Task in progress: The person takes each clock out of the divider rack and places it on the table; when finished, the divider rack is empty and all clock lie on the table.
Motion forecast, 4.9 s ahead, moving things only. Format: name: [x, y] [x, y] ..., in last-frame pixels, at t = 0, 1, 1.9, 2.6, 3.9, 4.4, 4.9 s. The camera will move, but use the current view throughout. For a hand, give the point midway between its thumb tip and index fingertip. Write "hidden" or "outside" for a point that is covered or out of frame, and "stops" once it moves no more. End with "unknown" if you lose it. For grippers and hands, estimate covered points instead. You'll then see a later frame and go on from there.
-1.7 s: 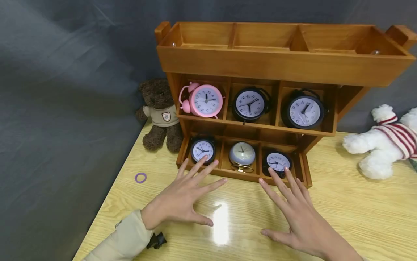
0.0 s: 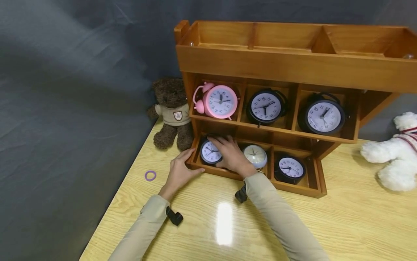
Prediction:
small black alarm clock: [211, 152] [215, 156] [207, 185] [202, 196] stops
right hand: [216, 151] [219, 157] [210, 186] [206, 196] [218, 190] [254, 158] [255, 159]

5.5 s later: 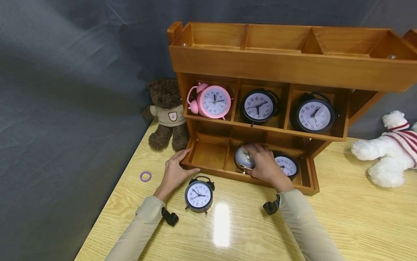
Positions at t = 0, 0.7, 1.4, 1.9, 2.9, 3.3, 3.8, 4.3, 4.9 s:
blue-grey clock with gold stand: [246, 157] [246, 157] [249, 158] [242, 183] [232, 199] stops
right hand: [249, 159] [248, 158] [252, 162] [244, 188] [235, 204] [234, 204] [259, 191] [284, 163] [282, 165]

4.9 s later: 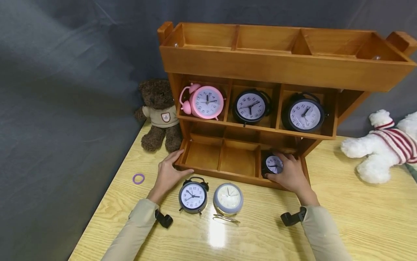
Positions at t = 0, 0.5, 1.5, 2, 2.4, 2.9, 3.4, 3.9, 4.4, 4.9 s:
black alarm clock: [274, 165] [274, 165] [272, 182] [268, 207] [260, 211] stops
right hand: [275, 164] [276, 164] [270, 183] [266, 206] [259, 211] [258, 211] [264, 187] [229, 137] [208, 107] [205, 107]

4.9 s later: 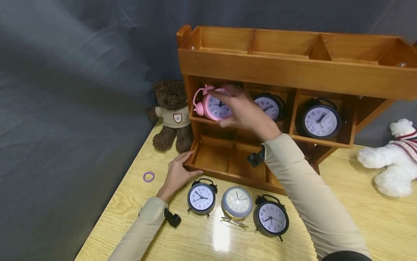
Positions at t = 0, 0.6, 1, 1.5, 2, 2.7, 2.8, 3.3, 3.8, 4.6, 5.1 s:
pink alarm clock: [219, 104] [222, 109] [252, 146] [325, 202] [325, 223] [309, 223] [309, 223] [314, 225] stops
right hand: [217, 109] [218, 113] [251, 150] [324, 202] [327, 221] [312, 221] [311, 220] [324, 194] [290, 132] [259, 108] [260, 106]

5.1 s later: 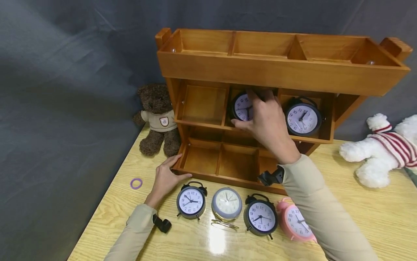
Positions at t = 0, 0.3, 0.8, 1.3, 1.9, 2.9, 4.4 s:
black alarm clock: [248, 108] [254, 112] [278, 156] [315, 199] [357, 232] [341, 234] [343, 234]
right hand: [244, 106] [250, 112] [273, 154] [306, 200] [351, 235] [338, 229] [296, 113]

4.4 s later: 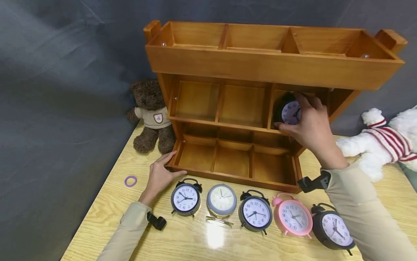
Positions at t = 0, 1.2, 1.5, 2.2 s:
large black alarm clock: [294, 113] [337, 126] [369, 152] [352, 173]
right hand: [291, 109] [331, 120] [360, 141] [347, 166]

